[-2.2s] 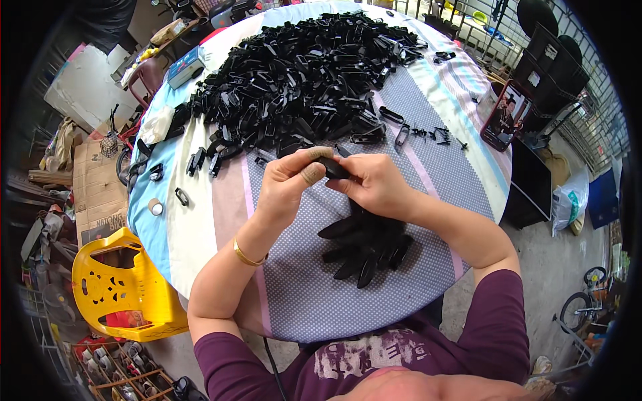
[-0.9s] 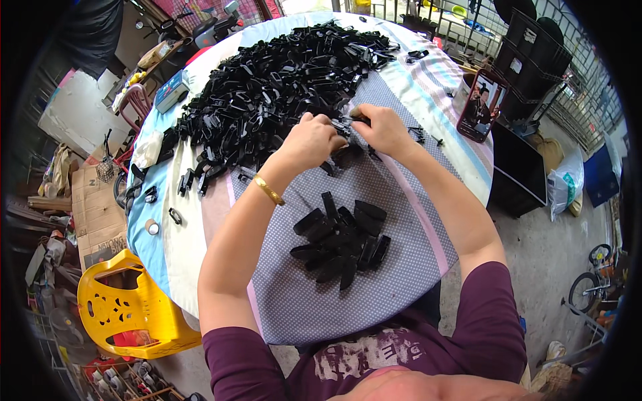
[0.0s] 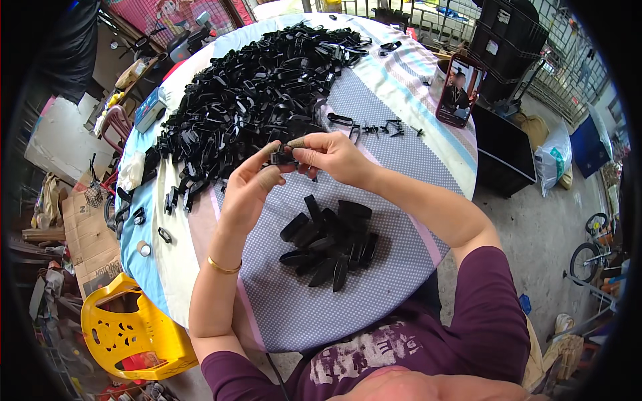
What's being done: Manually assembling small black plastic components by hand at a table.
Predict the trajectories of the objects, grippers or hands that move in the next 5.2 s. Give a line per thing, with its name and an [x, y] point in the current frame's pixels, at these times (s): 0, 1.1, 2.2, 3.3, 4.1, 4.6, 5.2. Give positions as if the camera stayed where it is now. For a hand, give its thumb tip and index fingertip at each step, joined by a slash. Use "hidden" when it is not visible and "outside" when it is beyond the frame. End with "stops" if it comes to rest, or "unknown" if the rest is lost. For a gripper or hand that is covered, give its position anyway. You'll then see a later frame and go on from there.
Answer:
black plastic clip: [283, 156] [288, 172] [298, 221] [298, 221] [298, 221] [298, 221] hidden
black plastic clip: hidden hidden [324, 106] [287, 159] [284, 161] [293, 171] [294, 209]
left hand: [276, 170]/[279, 145] [278, 173]/[283, 155] [309, 128]/[305, 122] [271, 163]/[283, 147] [281, 169]/[277, 149] [279, 169]/[282, 150] [297, 193]/[298, 185]
right hand: [294, 152]/[284, 152] [289, 190]/[292, 184] [317, 112]/[314, 97] [297, 166]/[284, 147] [298, 172]/[288, 152] [291, 189]/[294, 180] [328, 161]/[319, 148]

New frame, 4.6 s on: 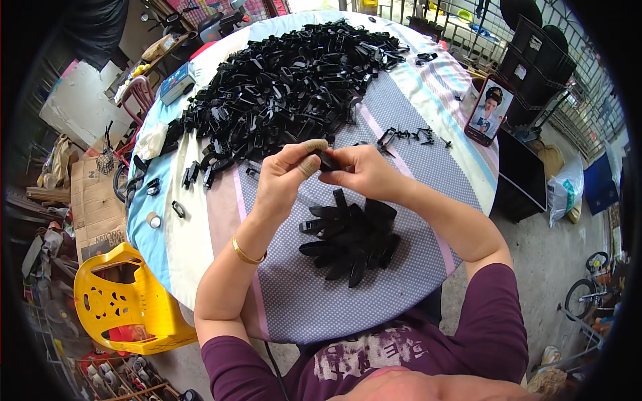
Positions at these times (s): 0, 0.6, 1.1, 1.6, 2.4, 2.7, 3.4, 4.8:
black plastic clip: [327, 161] [319, 200] [322, 206] [322, 206] hidden hidden hidden hidden
black plastic clip: hidden hidden hidden hidden [342, 111] [334, 108] [326, 142] [322, 206]
left hand: [313, 158]/[319, 140] [324, 185]/[325, 177] [318, 133]/[314, 127] [322, 166]/[334, 142] [333, 118]/[321, 112] [324, 114]/[319, 104] [319, 149]/[315, 129] [221, 147]/[198, 152]
right hand: [322, 180]/[324, 171] [356, 158]/[349, 145] [343, 178]/[338, 169] [364, 124]/[358, 116] [361, 135]/[367, 131] [357, 126]/[363, 117] [335, 145]/[327, 138] [320, 219]/[315, 202]

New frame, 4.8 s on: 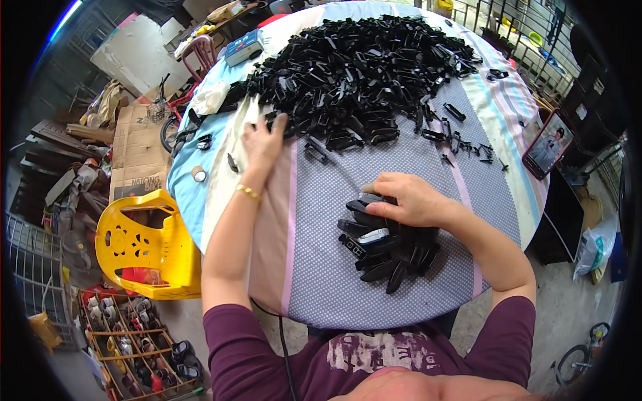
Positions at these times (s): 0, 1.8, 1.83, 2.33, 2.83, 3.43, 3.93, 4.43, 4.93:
heap of black plastic parts: [356, 80] [338, 81] [338, 81] [360, 82] [359, 80] [360, 90] [368, 90] [364, 83] [364, 83]
left hand: [281, 118]/[256, 118] [207, 103]/[193, 101] [209, 102]/[195, 102] [261, 73]/[266, 75] [334, 61]/[332, 60] [240, 125]/[244, 127] [335, 112]/[319, 101] [334, 141]/[325, 129] [327, 164]/[331, 146]
right hand: [369, 211]/[367, 193] [389, 182]/[387, 183] [389, 181]/[387, 183] [384, 182]/[384, 182] [384, 193]/[381, 189] [370, 203]/[370, 202] [374, 191]/[370, 177] [389, 176]/[387, 163] [389, 175]/[388, 162]

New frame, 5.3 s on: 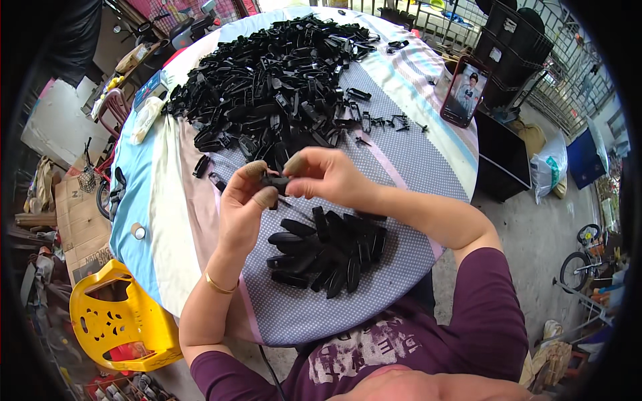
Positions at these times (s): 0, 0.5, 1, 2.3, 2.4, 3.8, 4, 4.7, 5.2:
black plastic clip: [202, 166] [202, 166] [202, 166] [199, 168] [203, 167] [285, 188] [287, 195] [256, 172] hidden
left hand: [271, 192]/[265, 166] [274, 192]/[269, 167] [279, 193]/[273, 167] [201, 171]/[198, 159] [204, 174]/[201, 161] [271, 194]/[268, 170] [275, 203]/[272, 178] [259, 176]/[266, 159] [306, 190]/[311, 188]
right hand: [289, 187]/[287, 175] [293, 185]/[287, 186] [293, 184]/[287, 177] [295, 176]/[278, 165] [298, 170]/[281, 157] [283, 199]/[287, 184] [286, 214]/[291, 199] [279, 207]/[273, 172] [283, 220]/[264, 170]

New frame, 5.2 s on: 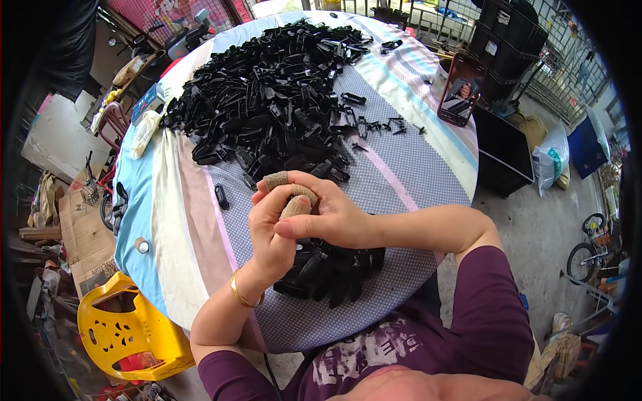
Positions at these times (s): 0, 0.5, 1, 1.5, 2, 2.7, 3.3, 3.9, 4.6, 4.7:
black plastic clip: [222, 196] [222, 196] [226, 184] [284, 181] [283, 180] [284, 177] [286, 184] [285, 188] [324, 249] [324, 249]
left hand: [301, 202]/[307, 199] [352, 246]/[355, 222] [228, 193]/[215, 174] [296, 200]/[294, 173] [282, 191]/[278, 167] [280, 189]/[266, 157] [284, 190]/[272, 166] [270, 194]/[265, 164] [284, 192]/[277, 174] [259, 179]/[250, 164]
right hand: [279, 234]/[259, 184] [318, 118]/[313, 117] [316, 162]/[312, 148] [297, 185]/[278, 167] [286, 183]/[279, 171] [292, 172]/[278, 163] [292, 179]/[289, 174] [289, 208]/[289, 190] [337, 181]/[340, 167] [337, 179]/[338, 168]

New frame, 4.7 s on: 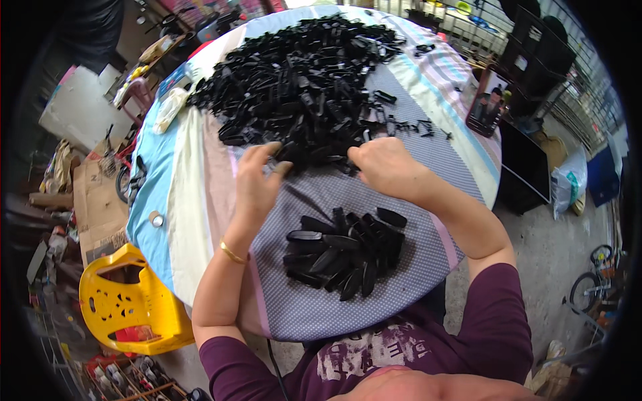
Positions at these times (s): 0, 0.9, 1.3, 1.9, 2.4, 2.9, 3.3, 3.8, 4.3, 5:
black plastic clip: [279, 160] [309, 162] [310, 169] [313, 180] [319, 226] hidden hidden hidden hidden hidden
black plastic clip: hidden hidden hidden hidden hidden [272, 169] [288, 174] [297, 170] [305, 170] [310, 175]
left hand: [284, 165]/[276, 149] [295, 163]/[301, 145] [305, 178]/[300, 154] [300, 183]/[301, 157] [327, 227]/[337, 199] [283, 175]/[274, 163] [284, 186]/[280, 160] [306, 183]/[296, 158] [307, 184]/[304, 158] [296, 173]/[299, 156]
right hand: [361, 174]/[363, 163] [320, 162]/[312, 154] [318, 168]/[312, 160] [311, 200]/[314, 189] [339, 173]/[345, 164] [348, 158]/[346, 139] [322, 157]/[320, 149] [313, 170]/[304, 164] [320, 164]/[311, 162] [309, 197]/[307, 171]

